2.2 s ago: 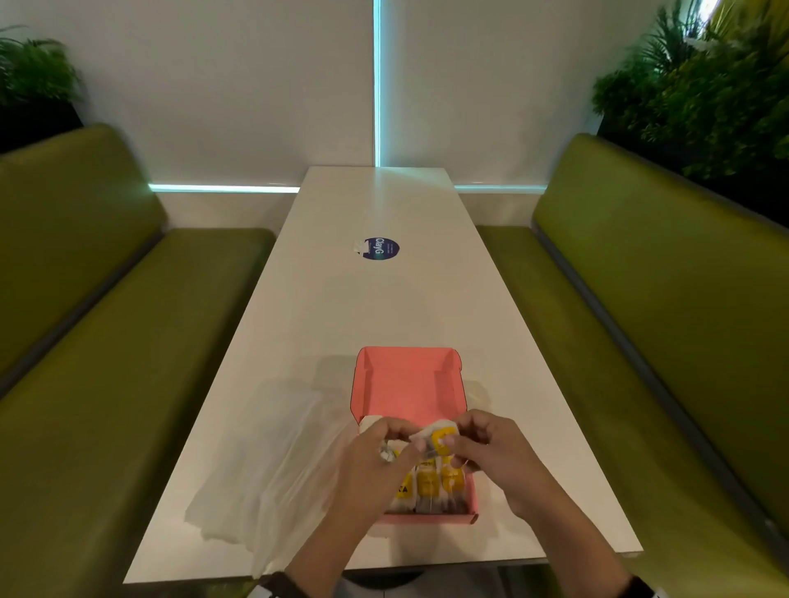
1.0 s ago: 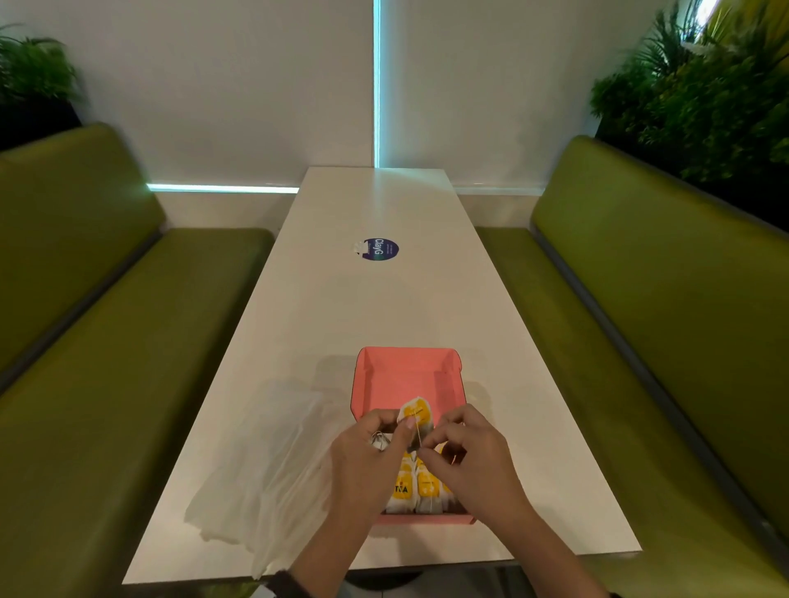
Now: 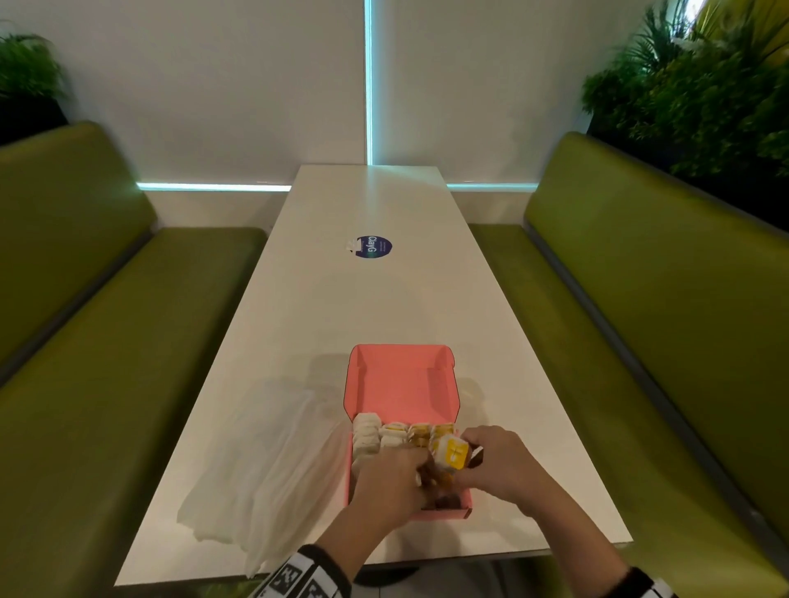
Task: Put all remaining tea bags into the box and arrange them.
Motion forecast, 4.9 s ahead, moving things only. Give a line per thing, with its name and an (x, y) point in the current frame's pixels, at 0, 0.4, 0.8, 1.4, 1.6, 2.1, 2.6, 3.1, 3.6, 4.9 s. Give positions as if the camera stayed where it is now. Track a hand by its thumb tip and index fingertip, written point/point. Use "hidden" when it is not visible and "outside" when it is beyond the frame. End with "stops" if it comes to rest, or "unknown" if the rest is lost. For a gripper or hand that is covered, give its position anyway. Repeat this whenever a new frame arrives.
tea bag with yellow tag: (451, 454) (451, 465) (445, 490) (444, 496) (443, 496) (443, 480) hidden hidden hidden hidden
tea bag with yellow tag: hidden hidden hidden hidden hidden hidden hidden hidden (403, 439) (416, 453)
left hand: (439, 472)/(437, 456) (456, 480)/(442, 461) (431, 471)/(427, 452) (417, 473)/(415, 457) (428, 466)/(426, 454) (434, 462)/(428, 451) (427, 469)/(429, 447) (397, 412)/(408, 420) (387, 401)/(423, 420) (418, 450)/(416, 457)
right hand: (450, 474)/(449, 460) (440, 465)/(449, 461) (449, 475)/(451, 476) (445, 483)/(447, 485) (445, 481)/(447, 483) (443, 466)/(443, 436) (426, 471)/(441, 484) (437, 460)/(435, 465) (412, 438)/(417, 440) (417, 453)/(420, 453)

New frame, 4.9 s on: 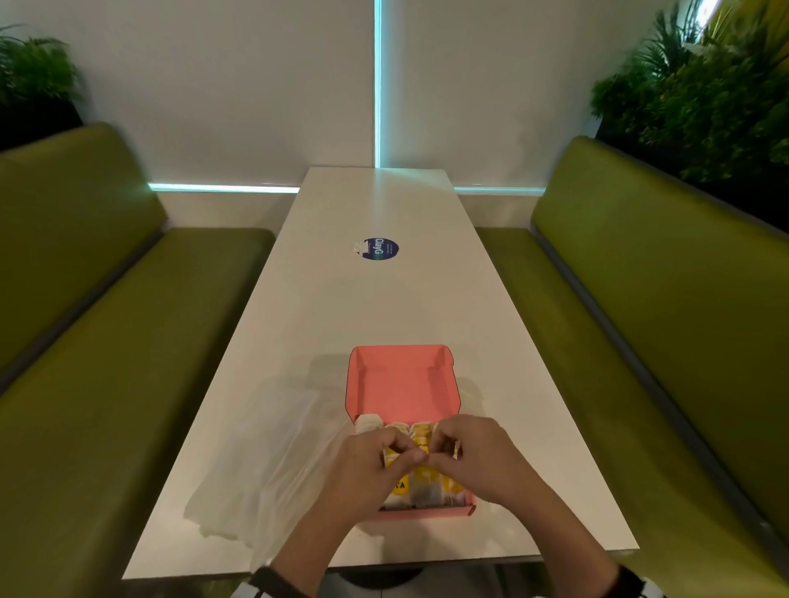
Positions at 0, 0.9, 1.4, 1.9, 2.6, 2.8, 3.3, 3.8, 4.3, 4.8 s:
tea bag with yellow tag: (422, 454) (424, 451) (428, 429) (420, 443) (418, 433) (428, 429) (428, 424) (421, 419) (442, 435) (459, 486)
left hand: (423, 451)/(421, 458) (427, 457)/(429, 440) (421, 438)/(413, 408) (414, 434)/(415, 445) (418, 424)/(412, 419) (421, 422)/(421, 420) (421, 422)/(424, 416) (415, 399)/(412, 409) (435, 416)/(436, 422) (448, 492)/(441, 466)
right hand: (422, 454)/(426, 454) (426, 455)/(436, 452) (437, 426)/(446, 434) (412, 458)/(436, 433) (421, 448)/(425, 463) (421, 434)/(421, 436) (423, 437)/(420, 430) (420, 436)/(426, 434) (432, 450)/(432, 430) (461, 486)/(458, 485)

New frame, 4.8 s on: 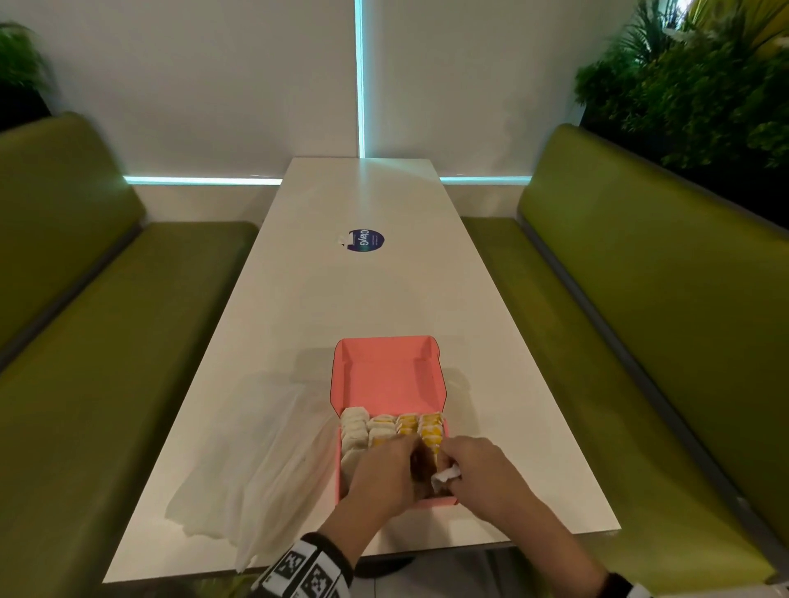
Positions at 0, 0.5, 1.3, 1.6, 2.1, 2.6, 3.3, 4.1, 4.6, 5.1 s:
tea bag with yellow tag: hidden hidden hidden hidden hidden (383, 444) (404, 421) (406, 431) (413, 438) (442, 371)
left hand: (435, 481)/(428, 456) (427, 468)/(425, 448) (418, 460)/(420, 443) (426, 448)/(419, 433) (404, 463)/(403, 458) (351, 381)/(381, 369) (392, 428)/(390, 416) (414, 428)/(415, 413) (413, 442)/(408, 419) (411, 431)/(396, 392)
right hand: (447, 476)/(443, 474) (439, 474)/(427, 468) (431, 481)/(433, 479) (435, 467)/(430, 456) (436, 464)/(436, 475) (376, 469)/(394, 440) (411, 418)/(422, 395) (411, 418)/(413, 422) (415, 442)/(420, 429) (436, 393)/(445, 395)

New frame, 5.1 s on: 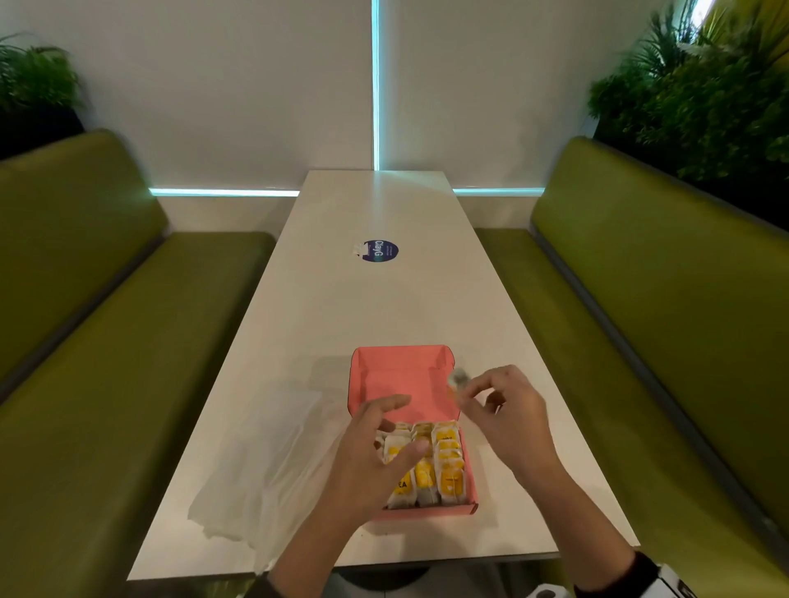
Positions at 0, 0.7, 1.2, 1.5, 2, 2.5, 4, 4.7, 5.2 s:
tea bag with yellow tag: (459, 380) (426, 444) (427, 442) (433, 442) (437, 447) (448, 437) (447, 417) (454, 405) (441, 422)
left hand: (428, 438)/(413, 400) (421, 450)/(427, 432) (425, 446)/(425, 413) (431, 439)/(437, 423) (429, 438)/(441, 407) (415, 426)/(421, 443) (439, 451)/(432, 444) (438, 451)/(442, 455) (433, 436)/(437, 437)
right hand: (453, 401)/(461, 403) (442, 427)/(437, 414) (426, 437)/(429, 425) (434, 441)/(438, 439) (436, 448)/(439, 439) (444, 418)/(443, 425) (436, 407)/(426, 412) (446, 396)/(438, 401) (444, 408)/(432, 397)

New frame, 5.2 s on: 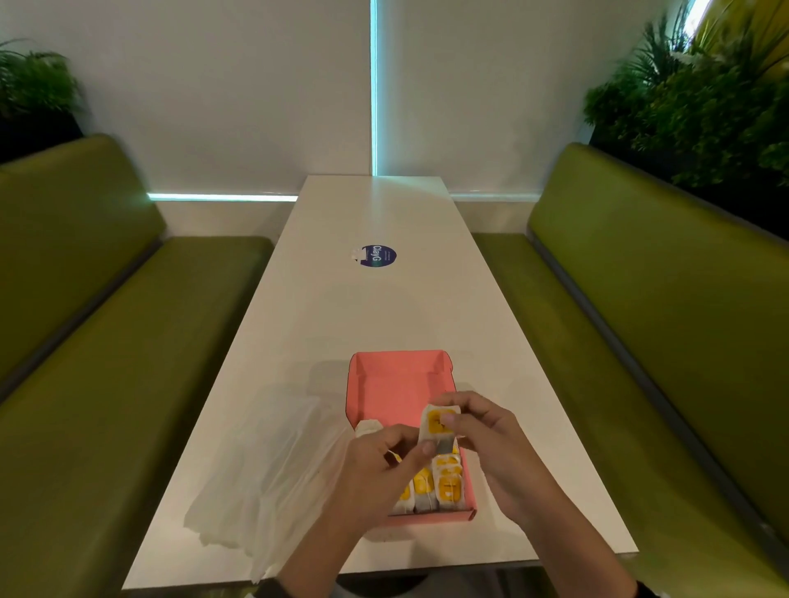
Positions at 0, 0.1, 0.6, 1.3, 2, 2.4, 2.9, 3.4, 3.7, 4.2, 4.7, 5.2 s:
pink cardboard box: (406, 432) (406, 432) (406, 432) (406, 432) (406, 432) (406, 432) (406, 432) (398, 427) (398, 427) (398, 425) (390, 384) (391, 384)
tea bag with yellow tag: (439, 428) (439, 430) (443, 480) (432, 499) (429, 499) (428, 495) (425, 484) (417, 482) (405, 428) stops
left hand: (431, 442)/(435, 442) (431, 446)/(435, 447) (416, 484)/(420, 466) (421, 486)/(418, 459) (407, 472)/(412, 456) (397, 474)/(406, 464) (401, 478)/(412, 462) (393, 477)/(412, 454) (378, 468)/(393, 459) (390, 511)/(386, 488) (365, 439)/(372, 437) (334, 487)/(342, 468)
right hand: (442, 414)/(430, 403) (434, 426)/(431, 394) (442, 479)/(444, 480) (426, 492)/(417, 494) (426, 495)/(433, 502) (428, 494)/(420, 489) (429, 466)/(422, 436) (427, 474)/(410, 473) (430, 473)/(410, 464) (448, 496)/(431, 498) (438, 440)/(422, 441) (436, 458)/(426, 424)

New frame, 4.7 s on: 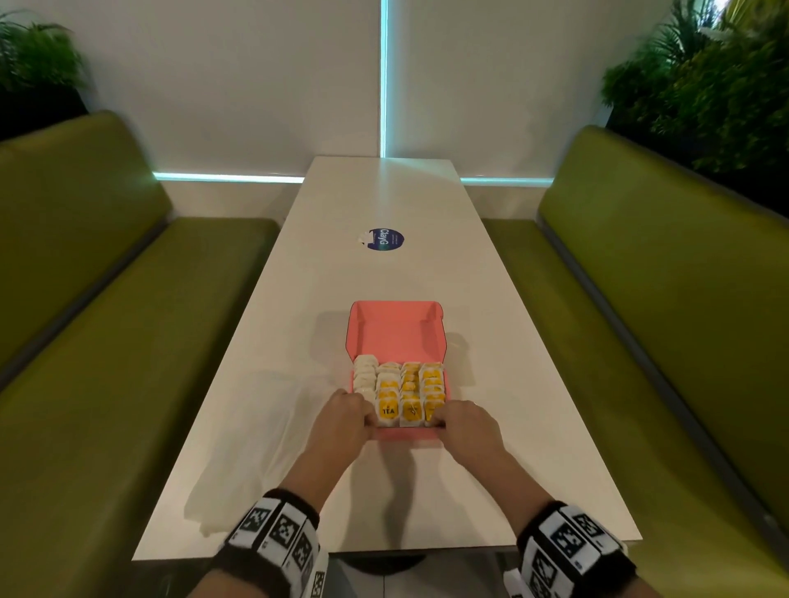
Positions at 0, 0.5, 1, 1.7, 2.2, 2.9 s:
translucent plastic bag: (249, 459) (249, 459) (355, 426) (427, 409) (501, 412) (278, 445)
left hand: (370, 423)/(377, 421) (339, 468)/(347, 450) (337, 434)/(372, 413) (404, 406)/(419, 364) (437, 382)/(441, 361) (332, 500)/(297, 446)
right hand: (444, 425)/(428, 426) (442, 443)/(432, 409) (369, 460)/(372, 366) (423, 420)/(449, 347) (463, 361)/(470, 364) (284, 435)/(290, 434)

